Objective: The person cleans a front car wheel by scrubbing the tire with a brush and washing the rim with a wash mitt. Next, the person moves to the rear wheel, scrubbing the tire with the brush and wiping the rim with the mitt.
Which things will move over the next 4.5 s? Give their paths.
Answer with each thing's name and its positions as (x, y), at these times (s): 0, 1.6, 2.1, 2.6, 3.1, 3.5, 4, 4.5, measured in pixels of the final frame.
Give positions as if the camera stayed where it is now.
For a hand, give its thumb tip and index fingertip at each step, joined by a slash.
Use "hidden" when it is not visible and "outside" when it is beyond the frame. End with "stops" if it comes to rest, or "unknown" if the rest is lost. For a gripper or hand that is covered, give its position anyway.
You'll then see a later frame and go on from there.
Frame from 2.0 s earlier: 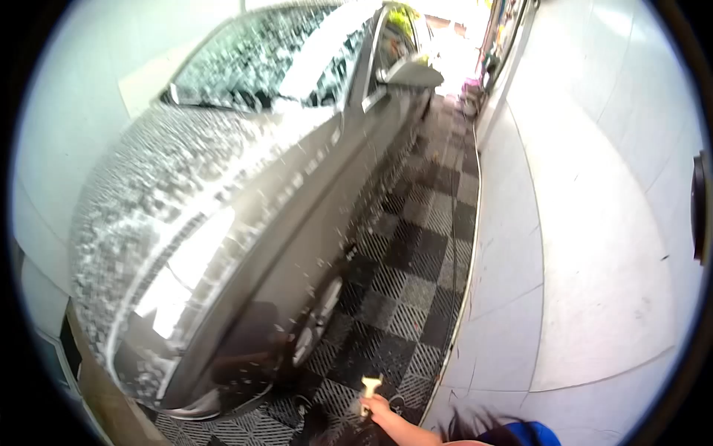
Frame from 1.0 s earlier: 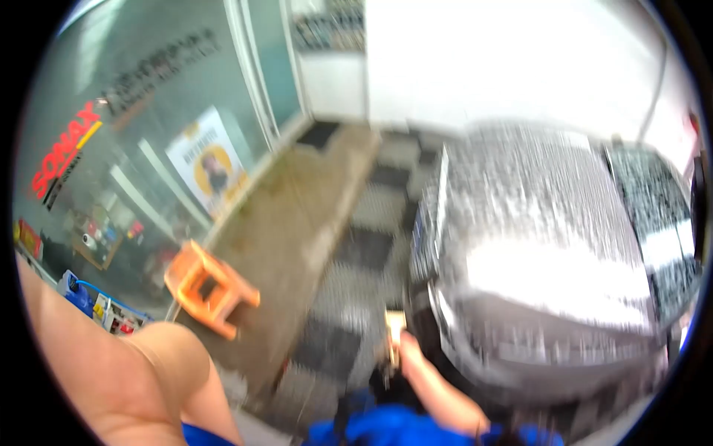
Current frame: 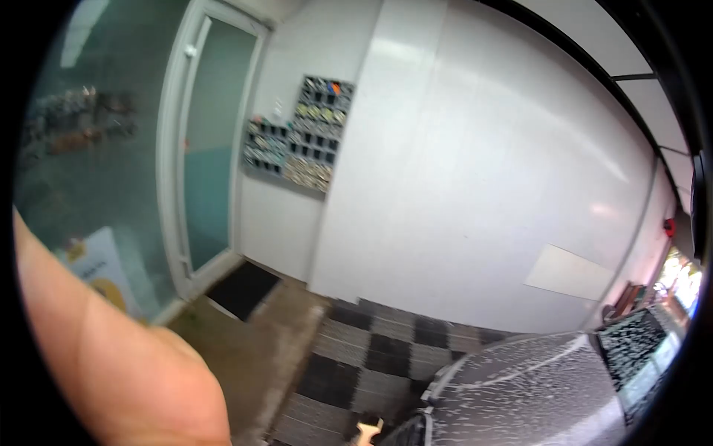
cream-handled tire brush: (367, 434) hidden hidden (496, 317) (501, 334) (473, 367) (508, 344) (493, 348)
black and gray wash mitt: hidden hidden hidden (498, 308) (507, 332) (481, 366) stops

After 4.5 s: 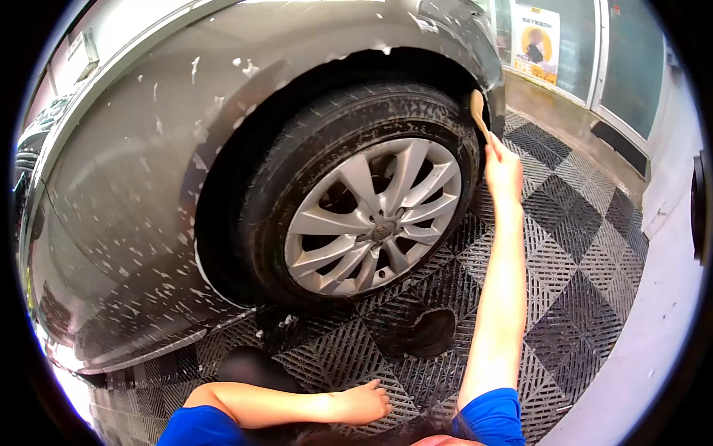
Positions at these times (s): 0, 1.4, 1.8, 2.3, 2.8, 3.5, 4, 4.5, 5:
cream-handled tire brush: (481, 120) (410, 295) (310, 318) (341, 323) (328, 117) (279, 141) (257, 296) (415, 127) (329, 189)
left hand: (376, 413)/(381, 407) (371, 427)/(376, 419) (373, 438)/(376, 428) outside/(377, 442) (370, 445)/(376, 437) (368, 443)/(370, 436) (371, 445)/(372, 437) (368, 432)/(372, 424) (368, 429)/(370, 423)
right hand: (489, 145)/(489, 128) (411, 296)/(408, 297) (329, 325)/(314, 325) (360, 335)/(348, 327) (359, 148)/(354, 126) (307, 161)/(301, 151) (288, 322)/(267, 304) (422, 163)/(425, 138) (334, 237)/(336, 203)

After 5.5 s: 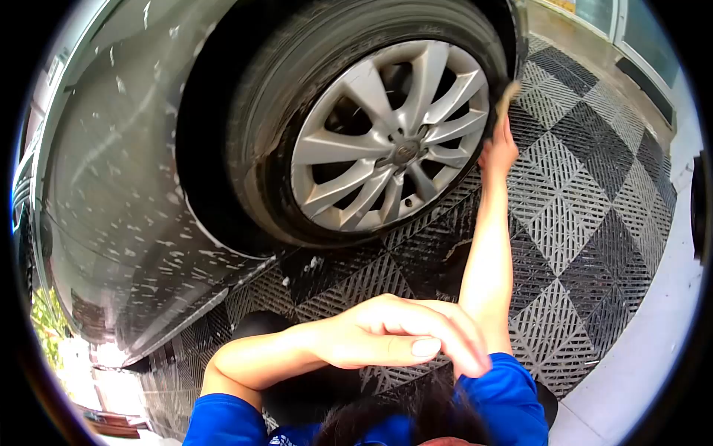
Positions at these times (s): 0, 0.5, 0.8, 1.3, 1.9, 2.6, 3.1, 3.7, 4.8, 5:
cream-handled tire brush: (505, 106) (487, 138) (450, 199) (426, 226) (394, 233) (410, 236) (354, 255) (403, 47) (223, 202) (240, 231)
left hand: (443, 356)/(464, 378) (324, 397)/(350, 371) (269, 427)/(310, 389) (323, 385)/(339, 357) (420, 386)/(437, 389) (414, 378)/(422, 379) (402, 384)/(408, 385) (409, 398)/(415, 403) (423, 394)/(431, 398) (417, 390)/(424, 394)
right hand: (498, 125)/(500, 114) (495, 145)/(488, 140) (448, 206)/(453, 199) (425, 235)/(429, 227) (385, 251)/(398, 239) (404, 252)/(414, 240) (368, 280)/(364, 263) (413, 76)/(422, 55) (309, 184)/(282, 175) (308, 239)/(279, 228)

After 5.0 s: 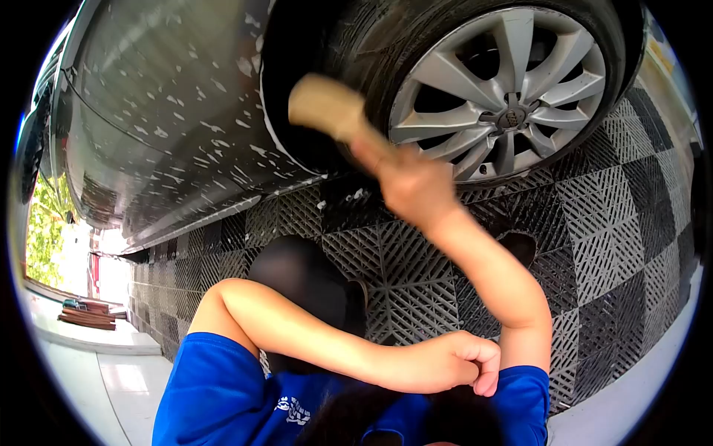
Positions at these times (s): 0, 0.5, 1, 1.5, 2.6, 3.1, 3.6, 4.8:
cream-handled tire brush: (348, 125) outside (521, 37) (615, 133) (576, 254) stops
black and gray wash mitt: (516, 249) (516, 249) (516, 249) (516, 249) (521, 232) (599, 86) (548, 118) (570, 57)
left hand: (468, 382)/(477, 389) (460, 374)/(472, 381) (465, 372)/(476, 383) (471, 366)/(485, 378) (450, 392)/(464, 403) (458, 375)/(473, 389) (465, 381)/(469, 390) (432, 403)/(440, 398)
right hand: (393, 167)/(365, 144) (562, 56)/(571, 28) (492, 106)/(494, 55) (607, 145)/(612, 136) (533, 220)/(531, 216) (574, 81)/(594, 71) (521, 113)/(540, 104) (560, 28)/(553, 44)

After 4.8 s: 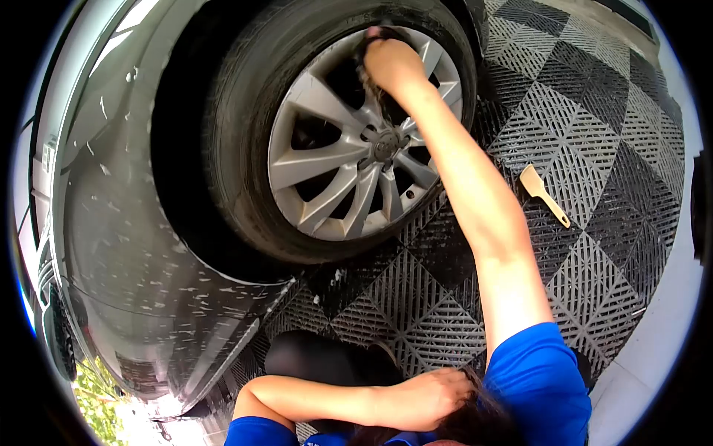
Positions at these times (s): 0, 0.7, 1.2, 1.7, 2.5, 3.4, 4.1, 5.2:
black and gray wash mitt: (382, 60) (376, 63) (330, 68) (321, 90) (333, 122) (354, 143) (297, 142) (305, 181)
left hand: (449, 413)/(456, 405) (452, 410)/(459, 401) (449, 418)/(456, 410) (449, 420)/(455, 411) (451, 415)/(456, 405) (450, 418)/(463, 406) (458, 425)/(487, 414) (454, 428)/(481, 415)
right hand: (360, 44)/(373, 57) (356, 67)/(356, 39) (324, 86)/(355, 51) (292, 91)/(308, 82) (326, 120)/(332, 113) (352, 149)/(350, 131) (285, 116)/(271, 132) (288, 213)/(278, 175)

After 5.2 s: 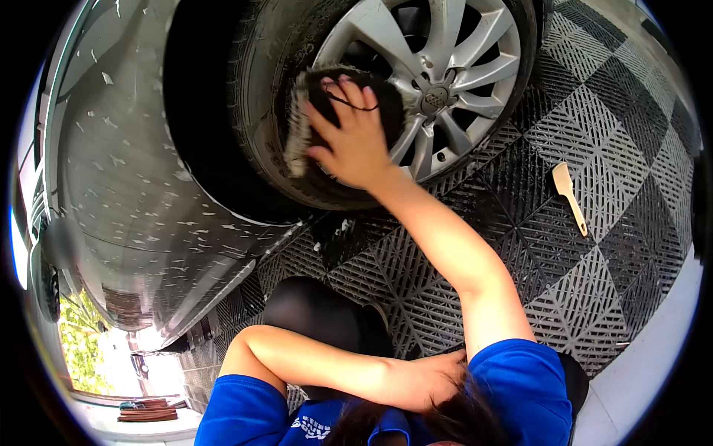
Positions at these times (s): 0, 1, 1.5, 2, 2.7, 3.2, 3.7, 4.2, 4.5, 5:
black and gray wash mitt: (340, 117) (331, 144) (319, 173) (342, 169) (507, 49) (512, 69) (511, 96) (478, 79) (507, 68) (508, 90)
left hand: (452, 418)/(481, 409) (441, 423)/(471, 415) (438, 426)/(463, 422) (439, 431)/(460, 429) (435, 403)/(456, 395) (443, 394)/(451, 385) (435, 394)/(445, 385) (428, 395)/(435, 386) (433, 393)/(442, 384) (428, 392)/(431, 385)
right hand: (315, 149)/(314, 104) (302, 129)/(310, 131) (292, 195)/(308, 176) (317, 194)/(336, 165) (486, 49)/(492, 34) (501, 72)/(516, 55) (504, 100)/(511, 90) (449, 59)/(469, 51) (471, 72)/(478, 71) (501, 79)/(492, 80)

